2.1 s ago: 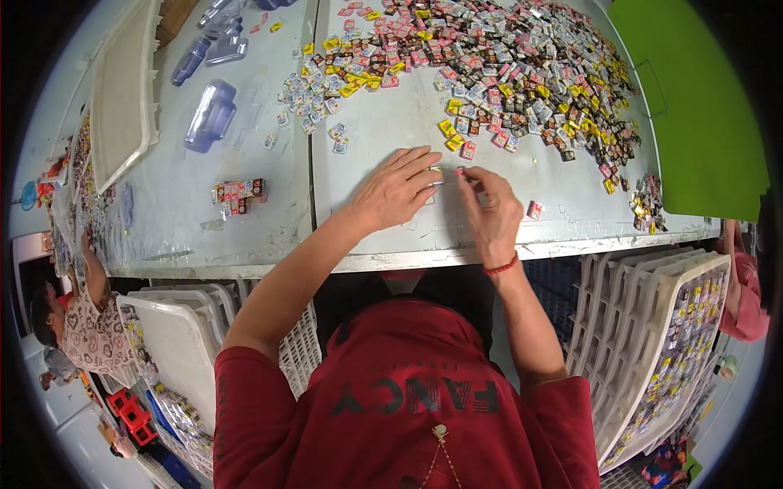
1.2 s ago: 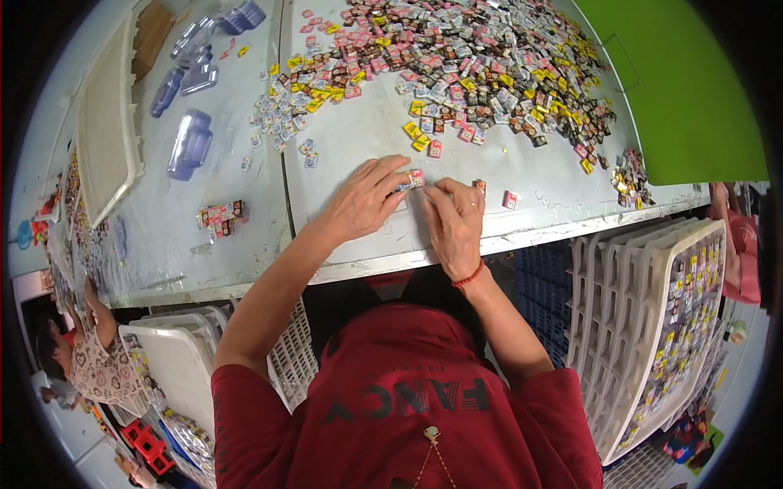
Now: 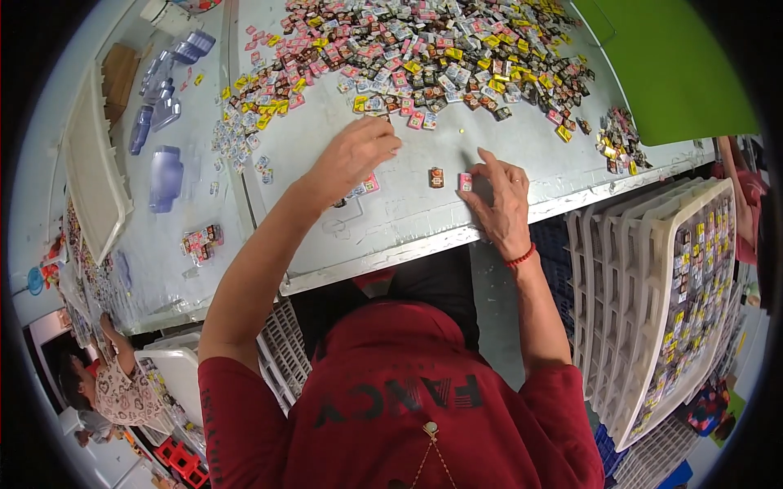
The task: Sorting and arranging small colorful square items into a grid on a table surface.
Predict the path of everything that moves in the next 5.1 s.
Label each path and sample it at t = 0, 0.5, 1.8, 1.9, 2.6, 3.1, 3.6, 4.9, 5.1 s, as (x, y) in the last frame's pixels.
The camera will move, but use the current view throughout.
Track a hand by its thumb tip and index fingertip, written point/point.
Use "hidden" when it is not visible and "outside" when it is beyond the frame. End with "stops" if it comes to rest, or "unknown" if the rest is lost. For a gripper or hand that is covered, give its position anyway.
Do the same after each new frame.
pink square tile: (465, 182) (453, 182) hidden hidden hidden (475, 148) stops
brown square tile: (436, 177) (438, 177) hidden hidden hidden (327, 220) hidden (346, 210) (348, 210)
pink square tile: (402, 159) (424, 176) hidden hidden hidden hidden hidden hidden hidden
left hand: (390, 155)/(394, 146) (423, 187)/(434, 167) (433, 198)/(440, 186) (434, 199)/(441, 187) (430, 231)/(437, 218) (340, 226)/(334, 214) (351, 218)/(345, 206) stops
right hand: (465, 192)/(480, 149) (456, 192)/(460, 155) (471, 145)/(474, 137) (463, 128)/(467, 122) (435, 103)/(444, 90) (383, 183)/(372, 170) (367, 209)/(361, 202) (370, 211)/(380, 199) (369, 206)/(382, 196)

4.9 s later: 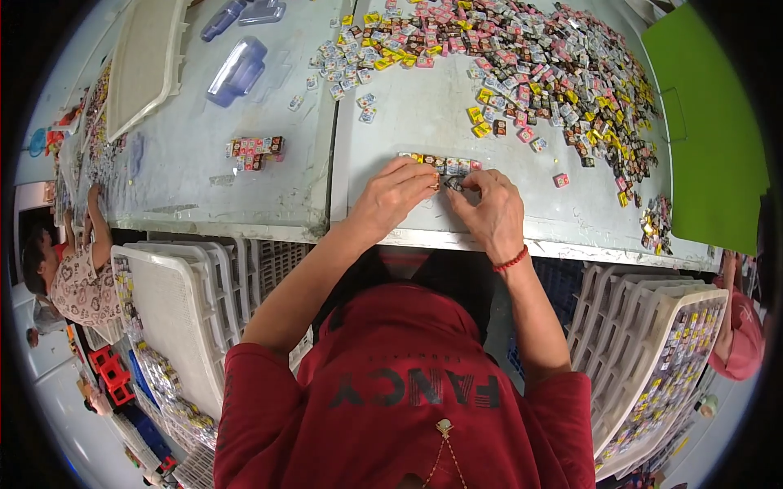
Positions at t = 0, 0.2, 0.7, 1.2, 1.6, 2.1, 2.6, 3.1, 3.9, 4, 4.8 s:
clear plastic blister tray: (443, 169) (443, 169) (443, 169) (443, 169) (443, 169) (442, 168) (447, 171) (444, 168) (267, 144) (255, 144) (255, 147)
left hand: (429, 191)/(433, 179) (432, 192)/(436, 180) (432, 193)/(436, 183) (424, 191)/(426, 181) (424, 199)/(425, 185) (399, 156)/(397, 158) (416, 148)/(404, 150) (399, 134)/(401, 143) (237, 136)/(246, 160) (225, 142)/(233, 163) (270, 66)/(258, 65)
right hand: (453, 193)/(466, 186) (453, 188)/(468, 185) (453, 191)/(464, 186) (457, 190)/(464, 194) (456, 191)/(460, 186) (482, 170)/(495, 163) (491, 172)/(500, 177) (487, 180)/(495, 169) (320, 120)/(323, 119) (300, 121)/(303, 120) (374, 172)/(377, 160)

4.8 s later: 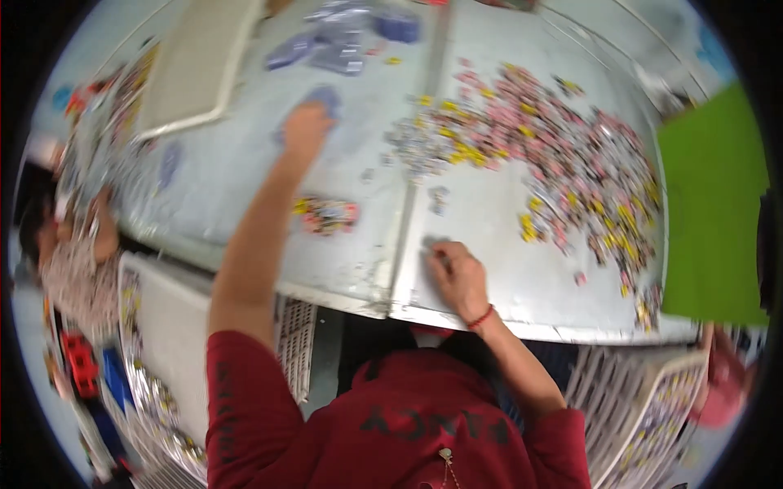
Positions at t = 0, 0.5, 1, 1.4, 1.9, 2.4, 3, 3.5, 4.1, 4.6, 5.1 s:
clear plastic blister tray: hidden (310, 115) (310, 113) (310, 104) (493, 268) (487, 272) stops
yellow square tile: hidden (521, 219) (521, 219) (521, 219) (521, 219) (507, 240) (511, 235) (510, 242) (510, 243) (509, 243) (513, 250)
white-blue square tile: hidden hidden hidden hidden (522, 239) (522, 239) (533, 256) (542, 269) (538, 270) (538, 270) (531, 265)
brown square tile: hidden hidden hidden hidden hidden hidden hidden (534, 246) (535, 241) (552, 279) (538, 271)
left hand: (334, 121)/(322, 115) (309, 111)/(303, 110) (305, 108)/(299, 110) (312, 82)/(306, 81) (480, 289)/(487, 276) (501, 247)/(511, 236) (506, 238)/(516, 228) (506, 247)/(514, 233) (522, 240)/(529, 227) (496, 236)/(510, 229) (505, 262)/(524, 247)
right hand: (431, 257)/(435, 247) (428, 266)/(430, 263) (429, 268)/(430, 262) (501, 234)/(520, 212) (539, 253)/(545, 234) (535, 254)/(537, 242) (529, 231)/(532, 218) (541, 273)/(550, 261) (535, 248)/(538, 229) (549, 286)/(559, 268) (535, 279)/(546, 258)

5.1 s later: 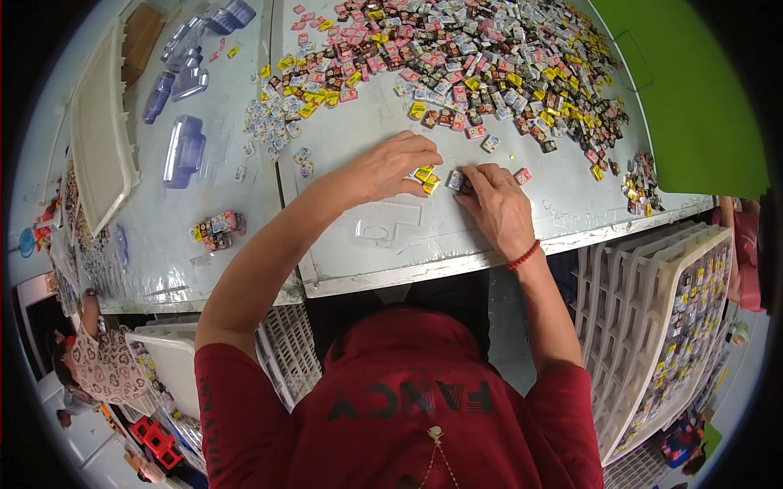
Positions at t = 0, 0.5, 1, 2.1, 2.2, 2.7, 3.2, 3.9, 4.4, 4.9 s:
yellow square tile: (429, 183) (439, 176) (438, 171) (373, 205) stops
yellow square tile: (423, 174) (429, 173) hidden (365, 206) stops
white-blue square tile: (455, 181) (453, 179) (454, 173) (385, 204) stops
brown square tile: (466, 186) (462, 184) (465, 176) hidden hidden hidden (396, 204) stops
left hand: (420, 190)/(436, 164) (426, 187)/(442, 162) (436, 173)/(444, 157) (366, 220)/(365, 192) (366, 220)/(364, 190) (378, 229)/(358, 180) (442, 129)/(453, 113) (418, 193)/(412, 180) (408, 212)/(408, 200) (410, 209)/(410, 196)
right hand: (466, 196)/(468, 167) (459, 194)/(461, 169) (460, 184)/(461, 162) (392, 216)/(391, 199) (392, 216)/(390, 199) (401, 211)/(398, 193) (458, 126)/(461, 118) (443, 199)/(443, 187) (427, 208)/(427, 199) (426, 213)/(424, 200)

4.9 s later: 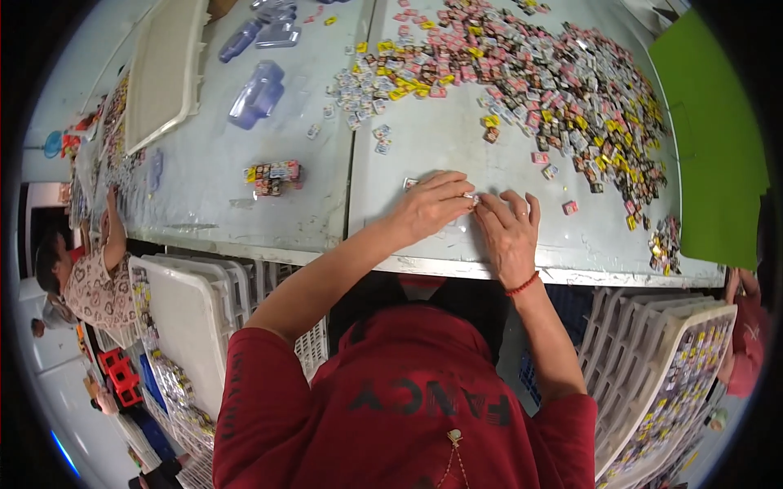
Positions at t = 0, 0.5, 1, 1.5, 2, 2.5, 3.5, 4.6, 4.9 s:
yellow square tile: (491, 121) (491, 121) (491, 121) (489, 132) (492, 137) (445, 177) (446, 212) (449, 214) hidden
brown square tile: (491, 134) (491, 134) (498, 139) (499, 136) (501, 138) (474, 194) hidden (461, 217) hidden
left hand: (466, 210)/(469, 198) (390, 163)/(395, 150) (469, 134)/(472, 118) (480, 150)/(487, 128) (485, 145)/(492, 131) (444, 184)/(446, 167) (432, 252)/(444, 211) (445, 228)/(445, 192) (415, 192)/(408, 170)
right hand: (479, 218)/(481, 206) (513, 185)/(516, 170) (499, 147)/(506, 135) (501, 146)/(504, 131) (503, 148)/(505, 136) (479, 200)/(481, 186) (458, 226)/(459, 214) (491, 211)/(503, 196) (496, 207)/(506, 190)

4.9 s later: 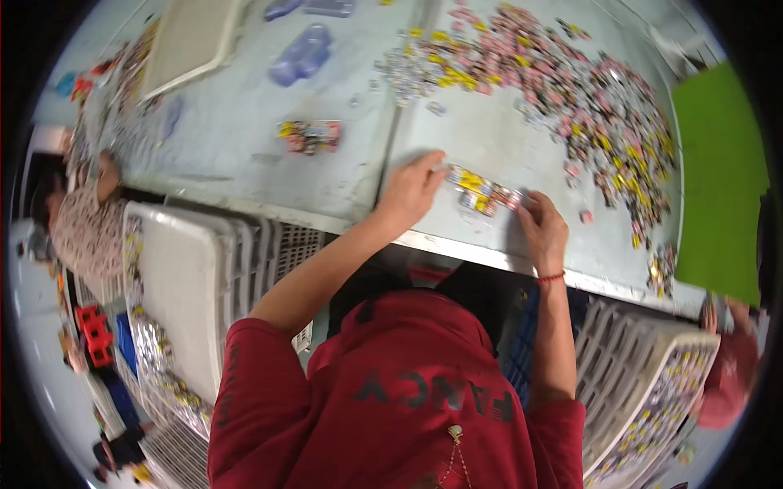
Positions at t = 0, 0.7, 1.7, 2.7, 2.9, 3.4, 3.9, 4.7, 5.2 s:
clear plastic blister tray: (483, 192) (323, 122) (318, 122) hidden hidden hidden hidden hidden hidden
stack of filled blister trays: (310, 137) (310, 137) (315, 132) (323, 119) (323, 120) (334, 123) (242, 150) (185, 346) (186, 337)
left hand: (451, 177)/(446, 156) (284, 123)/(281, 112) (277, 114)/(290, 117) (286, 90)/(308, 105) (292, 87)/(313, 103) (328, 83)/(334, 93) (221, 134)/(233, 135) (173, 361)/(182, 362) (174, 354)/(178, 354)
right hand: (520, 208)/(531, 193) (377, 120)/(381, 105) (355, 158)/(339, 106) (360, 135)/(354, 93) (360, 135)/(354, 94) (367, 132)/(353, 93) (291, 138)/(242, 105) (262, 231)/(218, 194) (278, 225)/(235, 189)

